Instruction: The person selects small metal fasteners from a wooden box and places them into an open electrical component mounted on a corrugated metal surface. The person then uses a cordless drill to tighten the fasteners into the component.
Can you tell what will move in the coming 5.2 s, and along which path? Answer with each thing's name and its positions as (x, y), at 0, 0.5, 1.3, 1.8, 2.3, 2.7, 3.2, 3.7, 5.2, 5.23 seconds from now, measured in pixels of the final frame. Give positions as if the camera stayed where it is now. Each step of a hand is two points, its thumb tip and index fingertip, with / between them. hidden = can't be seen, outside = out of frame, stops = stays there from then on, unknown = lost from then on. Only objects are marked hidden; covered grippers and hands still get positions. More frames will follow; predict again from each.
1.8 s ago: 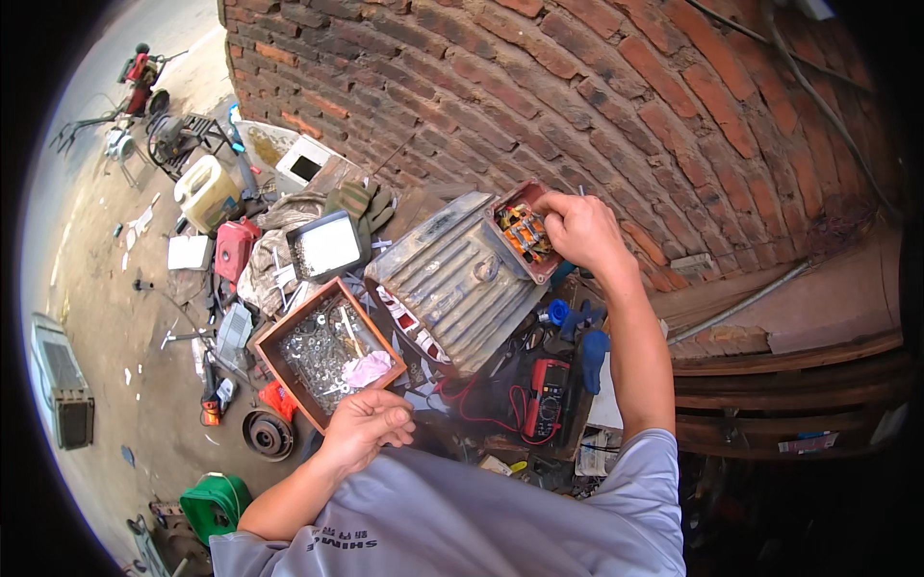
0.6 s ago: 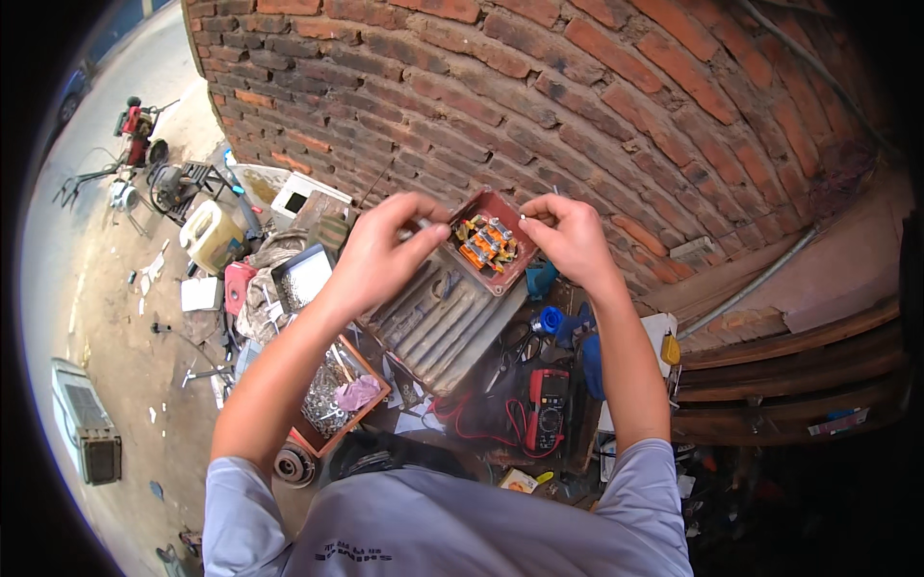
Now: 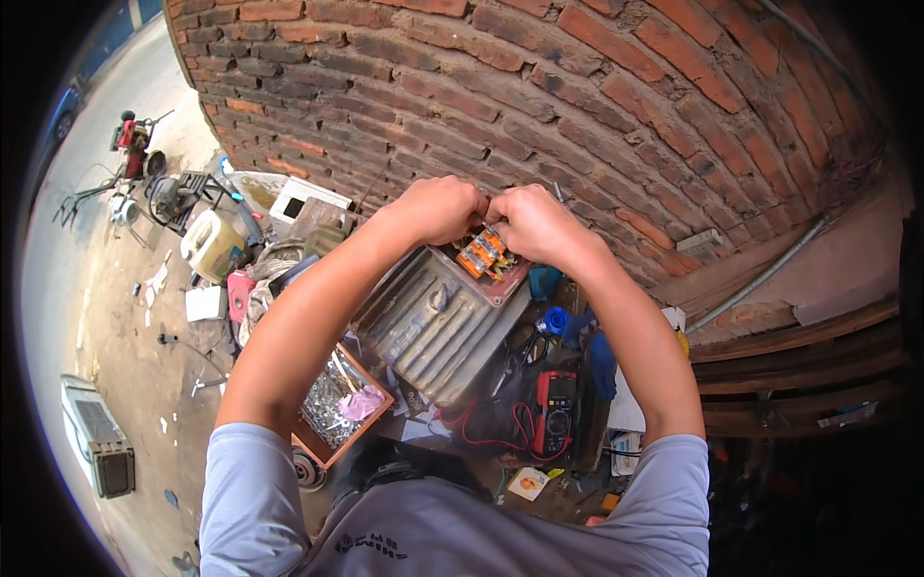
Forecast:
teal cordless drill: (544, 280) (544, 280) (544, 280) (544, 280) (544, 280) (544, 280) (544, 280) (616, 227) (389, 115) (384, 112)
left hand: (472, 225)/(475, 218) (472, 226)/(477, 218) (473, 223)/(475, 218) (474, 223)/(481, 218) (475, 222)/(480, 217) (474, 222)/(477, 216) (473, 225)/(476, 220) (471, 226)/(482, 218) (486, 223)/(494, 216) (485, 223)/(493, 217)
right hand: (508, 225)/(493, 221) (509, 223)/(493, 220) (501, 224)/(501, 222) (501, 224)/(504, 224) (505, 219)/(509, 223) (520, 222)/(507, 226) (570, 302)/(589, 288) (566, 229)/(572, 233) (571, 215)/(576, 199) (570, 214)/(574, 197)

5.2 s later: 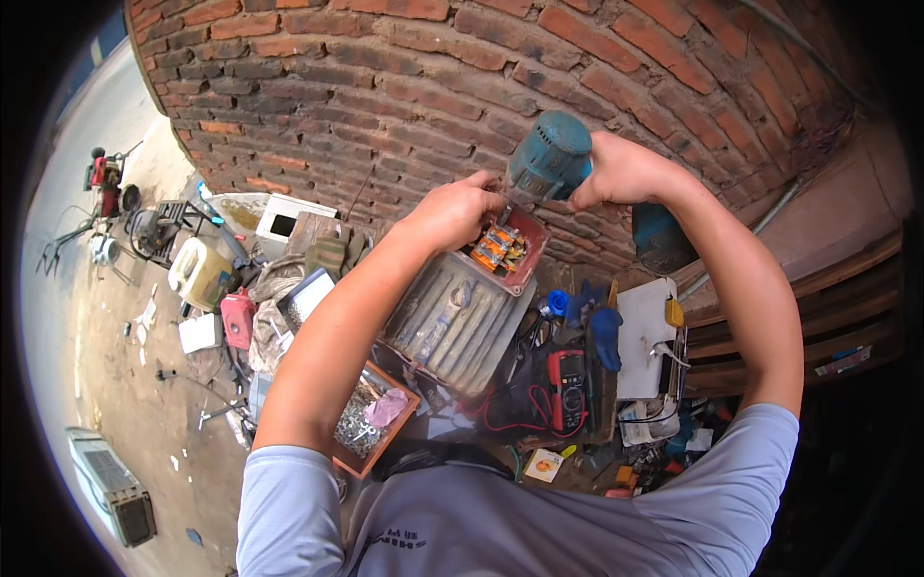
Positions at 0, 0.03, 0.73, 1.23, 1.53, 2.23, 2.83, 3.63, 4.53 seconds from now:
teal cordless drill: (556, 159) (557, 158) (568, 159) (575, 161) (579, 162) (581, 160) (623, 173) (647, 177) (636, 177)
left hand: (489, 220)/(496, 212) (488, 219)/(495, 213) (481, 221)/(493, 215) (478, 220)/(494, 216) (480, 221)/(494, 214) (480, 223)/(493, 216) (495, 241)/(513, 221) (514, 246)/(503, 219) (510, 248)/(498, 223)
right hand: (574, 206)/(576, 190) (573, 205)/(574, 188) (575, 207)/(568, 183) (574, 202)/(581, 191) (573, 202)/(576, 187) (577, 197)/(563, 172) (603, 211)/(602, 193) (591, 214)/(608, 205) (578, 214)/(599, 207)

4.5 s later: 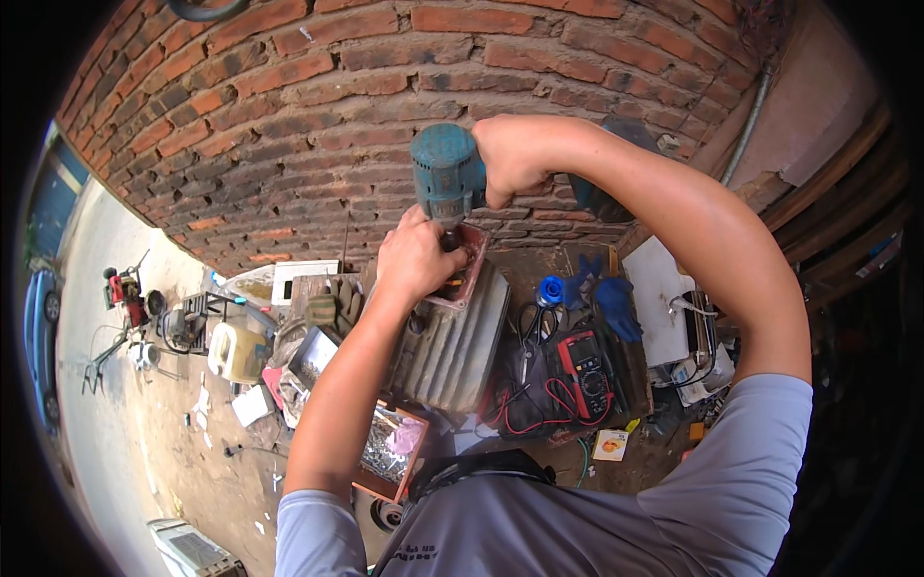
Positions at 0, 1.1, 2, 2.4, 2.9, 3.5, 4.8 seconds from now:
teal cordless drill: (450, 169) (460, 171) (437, 172) (420, 177) (426, 182) (429, 179) (453, 162)
left hand: (462, 259)/(446, 238) (462, 256)/(450, 234) (415, 260)/(426, 241) (416, 260)/(426, 247) (420, 254)/(421, 246) (422, 256)/(428, 249) (441, 246)/(442, 237)
right hand: (502, 205)/(521, 190) (519, 201)/(506, 180) (494, 201)/(484, 181) (481, 202)/(490, 184) (488, 208)/(490, 190) (480, 203)/(488, 190) (513, 182)/(507, 164)

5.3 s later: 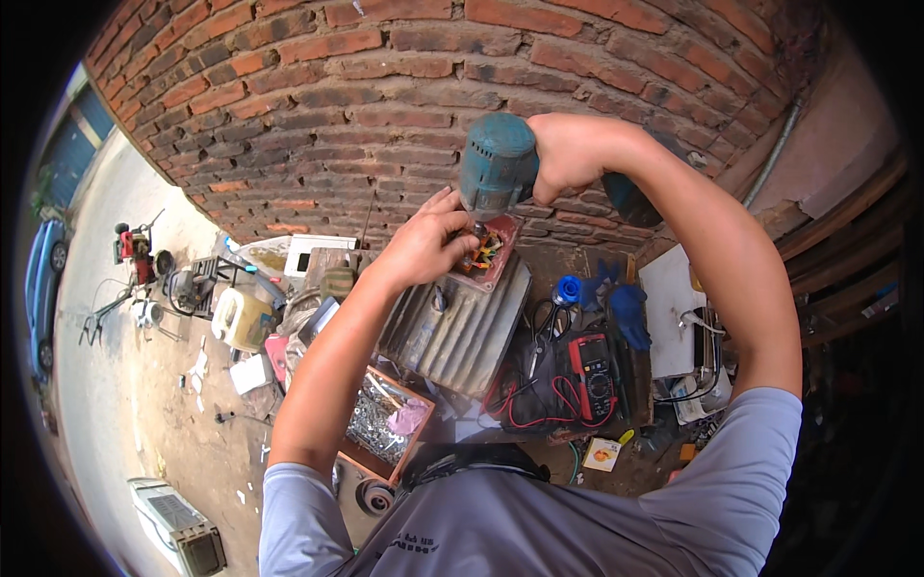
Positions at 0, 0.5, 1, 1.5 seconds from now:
teal cordless drill: (501, 163) (482, 168) (479, 170) (486, 168)

